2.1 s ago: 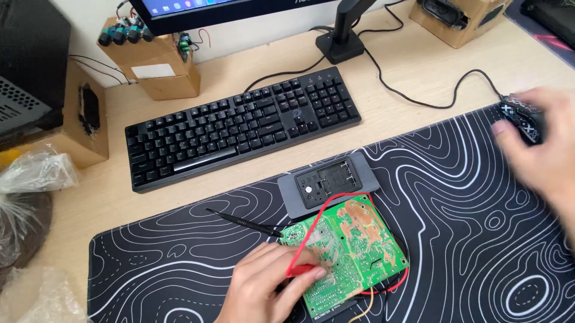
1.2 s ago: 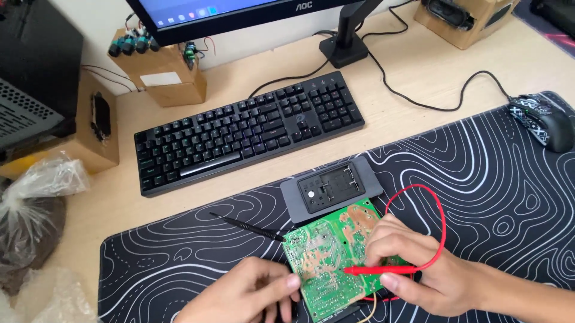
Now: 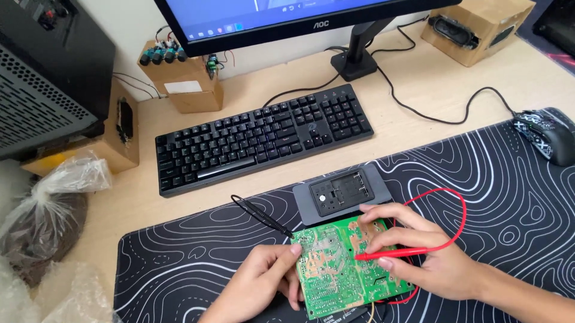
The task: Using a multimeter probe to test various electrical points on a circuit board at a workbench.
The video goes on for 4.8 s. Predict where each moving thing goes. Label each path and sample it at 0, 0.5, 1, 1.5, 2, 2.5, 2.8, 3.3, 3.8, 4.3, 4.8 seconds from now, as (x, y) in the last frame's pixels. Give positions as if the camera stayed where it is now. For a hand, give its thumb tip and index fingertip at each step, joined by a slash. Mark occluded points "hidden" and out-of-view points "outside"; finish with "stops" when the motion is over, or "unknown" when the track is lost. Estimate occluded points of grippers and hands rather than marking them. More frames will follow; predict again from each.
red multimeter probe: (388, 254) (391, 259) (394, 269) (396, 272) (391, 265) (386, 277) (386, 276) (387, 269) (389, 260) (384, 256) (381, 262)
green circuit board: (349, 265) (350, 265) (347, 266) (349, 266) (350, 268) (350, 268) (351, 268) (353, 270) (359, 269) stops
left hand: (302, 247)/(298, 295) (303, 249)/(300, 297) (303, 255)/(299, 289) (304, 255)/(300, 287) (305, 255)/(297, 291) (305, 256)/(300, 289) (305, 255)/(299, 286) (306, 257)/(304, 288) (312, 260)/(304, 288) (312, 259)/(307, 291) (315, 260)/(310, 293)
right hand: (380, 259)/(367, 257) (382, 266)/(368, 264) (384, 276)/(369, 276) (386, 277)/(375, 281) (384, 277)/(367, 270) (380, 293)/(362, 282) (379, 291)/(361, 282) (379, 282)/(361, 273) (383, 270)/(367, 264) (378, 266)/(360, 254) (374, 271)/(357, 261)

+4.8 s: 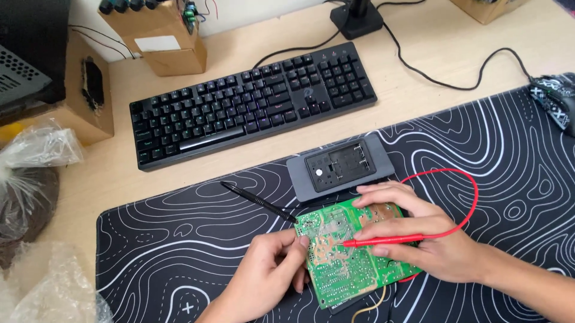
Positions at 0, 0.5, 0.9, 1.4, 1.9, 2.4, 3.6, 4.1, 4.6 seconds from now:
red multimeter probe: (382, 240) (382, 251) (386, 260) (388, 269) (392, 273) (398, 264) (406, 253) (418, 250) (422, 255)
right hand: (373, 250)/(356, 240) (379, 261)/(354, 250) (381, 267)/(357, 261) (384, 277)/(358, 270) (385, 279)/(365, 275) (390, 267)/(370, 269) (395, 255)/(381, 261) (405, 252)/(393, 262) (407, 255)/(401, 268)

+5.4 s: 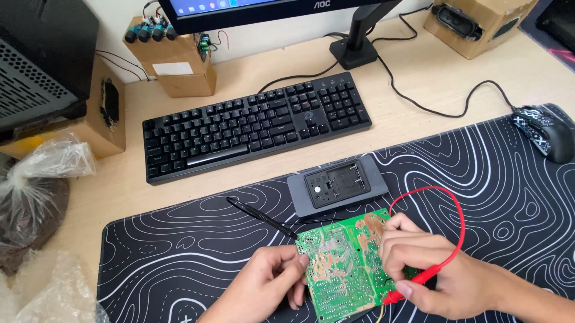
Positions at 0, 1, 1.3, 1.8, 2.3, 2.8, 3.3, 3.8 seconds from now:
red multimeter probe: (411, 284) (394, 290) (387, 295) (382, 298) (378, 293) (381, 291) stops
right hand: (394, 284)/(407, 289) (380, 302)/(369, 303) (377, 310)/(365, 306) (373, 315)/(360, 305) (369, 310)/(354, 301) (372, 303)/(356, 300) (373, 300)/(360, 296) (372, 301)/(359, 295)

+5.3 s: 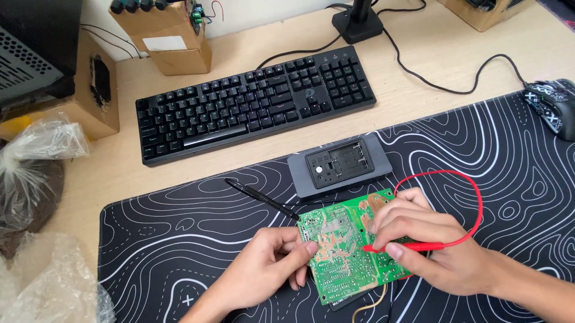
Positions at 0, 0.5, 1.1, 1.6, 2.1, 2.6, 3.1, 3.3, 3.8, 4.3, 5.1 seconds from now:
red multimeter probe: (402, 247) (418, 238) (420, 243) (376, 276) (372, 281) (353, 250) (356, 247) (357, 256) (357, 252) (355, 250) (388, 233)
right hand: (387, 250)/(375, 254) (402, 237)/(395, 247) (403, 242)/(392, 252) (370, 289)/(352, 278) (361, 293)/(345, 282) (348, 266)/(334, 262) (354, 262)/(334, 255) (356, 269)/(338, 265) (353, 263)/(333, 257) (350, 262)/(331, 254) (373, 236)/(366, 242)

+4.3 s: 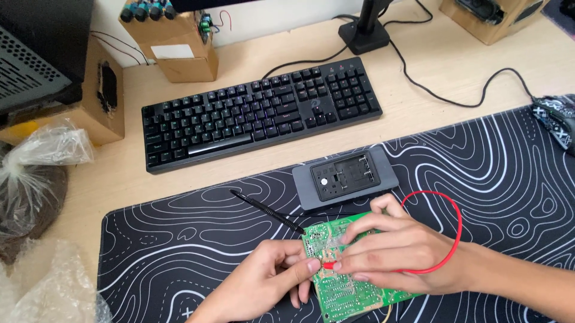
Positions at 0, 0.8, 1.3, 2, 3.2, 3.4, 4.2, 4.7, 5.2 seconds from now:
red multimeter probe: (361, 267) (396, 252) (416, 241) (429, 246) (422, 270) (415, 276) (407, 280) (378, 294) (375, 295)
left hand: (321, 264)/(310, 283) (321, 264)/(308, 285) (319, 263)/(304, 284) (318, 264)/(303, 287) (319, 261)/(308, 286) (318, 261)/(307, 285) (319, 261)/(306, 285) (190, 179)/(188, 185) (177, 150)/(148, 138)
right hand: (356, 280)/(336, 272) (380, 255)/(372, 260) (399, 243)/(402, 254) (406, 247)/(420, 261) (400, 276)/(408, 288) (393, 282)/(401, 294) (386, 284)/(392, 296) (369, 309)/(355, 305) (364, 308)/(351, 304)

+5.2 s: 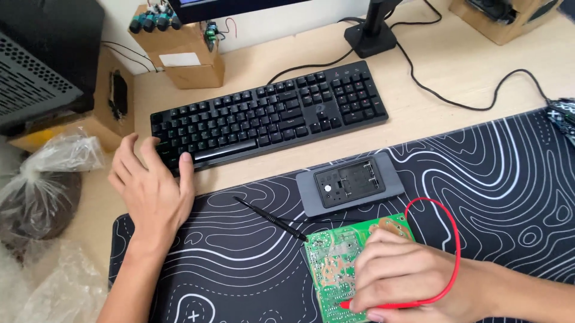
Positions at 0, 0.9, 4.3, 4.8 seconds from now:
red multimeter probe: (378, 305) (382, 280) (344, 302) (344, 302)
left hand: (183, 155)/(156, 143) (224, 122)/(240, 136) (351, 288)/(351, 292) (351, 291)/(350, 293)
right hand: (367, 319)/(353, 314) (372, 293)/(377, 289) unknown

